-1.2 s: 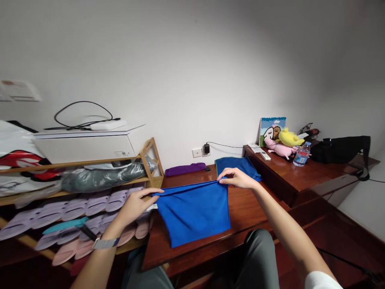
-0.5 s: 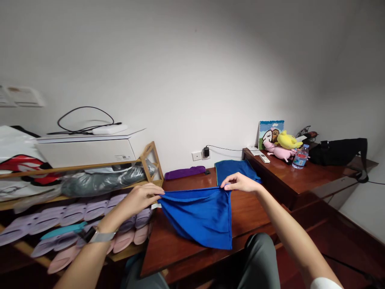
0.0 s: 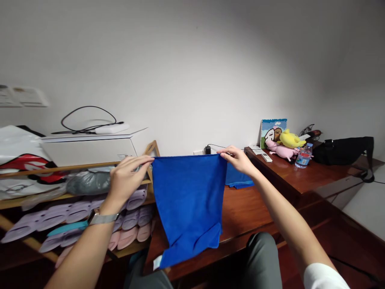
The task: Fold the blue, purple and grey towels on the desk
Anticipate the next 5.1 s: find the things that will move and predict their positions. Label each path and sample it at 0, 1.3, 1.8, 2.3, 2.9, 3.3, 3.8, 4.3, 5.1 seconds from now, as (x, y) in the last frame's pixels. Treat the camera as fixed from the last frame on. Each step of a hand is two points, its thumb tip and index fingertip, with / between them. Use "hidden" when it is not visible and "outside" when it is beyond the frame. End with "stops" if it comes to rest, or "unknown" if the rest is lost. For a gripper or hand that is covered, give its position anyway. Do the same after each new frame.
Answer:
royal blue towel with white tag: (189, 205) (207, 204) (211, 204) (206, 216) (208, 213) (209, 220) stops
left hand: (150, 162)/(154, 163) (172, 228)/(173, 226) (142, 213)/(133, 217) (166, 191)/(162, 194) (170, 201)/(169, 200) (171, 225)/(168, 216) (171, 228)/(168, 218) (187, 210)/(184, 202) (170, 215)/(165, 209)
right hand: (220, 154)/(217, 153) (249, 129)/(246, 131) (287, 163)/(284, 162) (262, 176)/(260, 178) (250, 188)/(250, 187) (237, 203)/(237, 196) (243, 206)/(243, 198) (207, 205)/(206, 198) (246, 196)/(247, 189)

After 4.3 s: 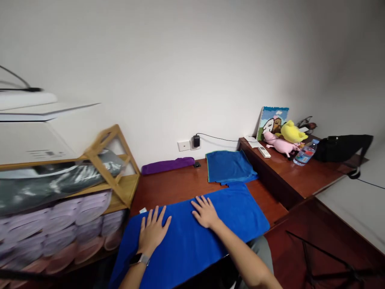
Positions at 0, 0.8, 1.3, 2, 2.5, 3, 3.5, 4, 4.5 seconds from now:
left hand: (169, 218)/(164, 206) (144, 227)/(138, 218) (164, 221)/(156, 210) (163, 260)/(163, 241) (133, 265)/(132, 249) (143, 246)/(144, 232) (150, 222)/(147, 211) (137, 219)/(134, 214) unknown
right hand: (194, 211)/(193, 201) (240, 196)/(241, 187) (208, 204)/(209, 194) (203, 240)/(200, 225) (254, 213)/(252, 202) (233, 205)/(232, 196) (236, 194)/(236, 186) (245, 186)/(246, 183) (248, 180)/(247, 179)

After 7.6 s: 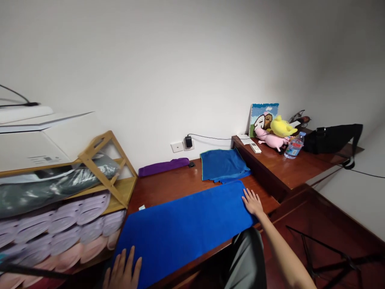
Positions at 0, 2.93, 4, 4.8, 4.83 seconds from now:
royal blue towel with white tag: (189, 225) (187, 230) (165, 202) stops
left hand: (139, 269)/(145, 255) (145, 257)/(144, 256) (111, 172)/(114, 169) (110, 167)/(106, 171) (110, 167)/(105, 171)
right hand: (243, 196)/(244, 189) (190, 177)/(186, 175) (199, 166)/(197, 162) stops

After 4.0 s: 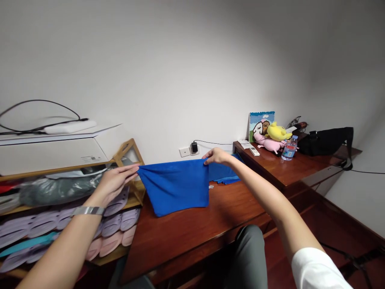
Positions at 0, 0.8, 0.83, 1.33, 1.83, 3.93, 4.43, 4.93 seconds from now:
royal blue towel with white tag: (179, 186) (177, 187) (177, 187) (177, 184) (188, 203) (196, 215) stops
left hand: (139, 167)/(140, 165) (138, 163)/(133, 167) (138, 164)/(133, 167) (138, 168)/(134, 167) (153, 174)/(152, 174) unknown
right hand: (204, 164)/(202, 161) (203, 162)/(202, 159) (203, 163)/(202, 159) (208, 161)/(209, 160) (215, 163)/(215, 162) unknown

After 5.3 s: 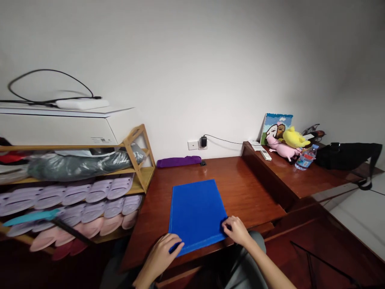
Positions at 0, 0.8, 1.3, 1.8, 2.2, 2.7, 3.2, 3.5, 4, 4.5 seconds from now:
royal blue towel with white tag: (196, 214) (198, 220) (196, 211) (197, 207) (196, 206) (196, 207) (196, 208) stops
left hand: (181, 242)/(182, 241) (175, 186)/(174, 190) (175, 178)/(176, 180) (174, 237)/(176, 237) (169, 237)/(176, 238) (157, 233)/(169, 228) (164, 246)/(172, 242) (159, 247)/(170, 243) (170, 249)/(176, 244) (163, 252)/(179, 246)
right hand: (225, 225)/(222, 227) (210, 180)/(213, 182) (212, 175)/(214, 177) (226, 223)/(223, 221) (227, 222)/(224, 223) (224, 212)/(222, 212) (225, 231)/(220, 228) stops

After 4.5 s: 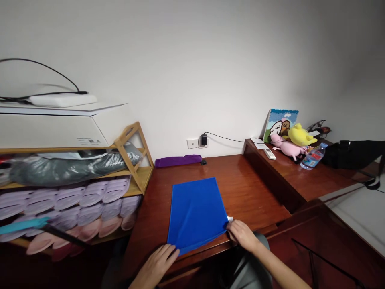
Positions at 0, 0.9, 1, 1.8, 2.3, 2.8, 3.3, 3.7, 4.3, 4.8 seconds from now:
left hand: (163, 259)/(180, 252) (154, 188)/(152, 187) (149, 188)/(146, 187) (178, 188)/(180, 189) (183, 197)/(185, 193) (181, 207)/(182, 201) (189, 213)/(189, 202) (187, 200)/(186, 193) (185, 191)/(181, 185) (191, 198)/(191, 190)

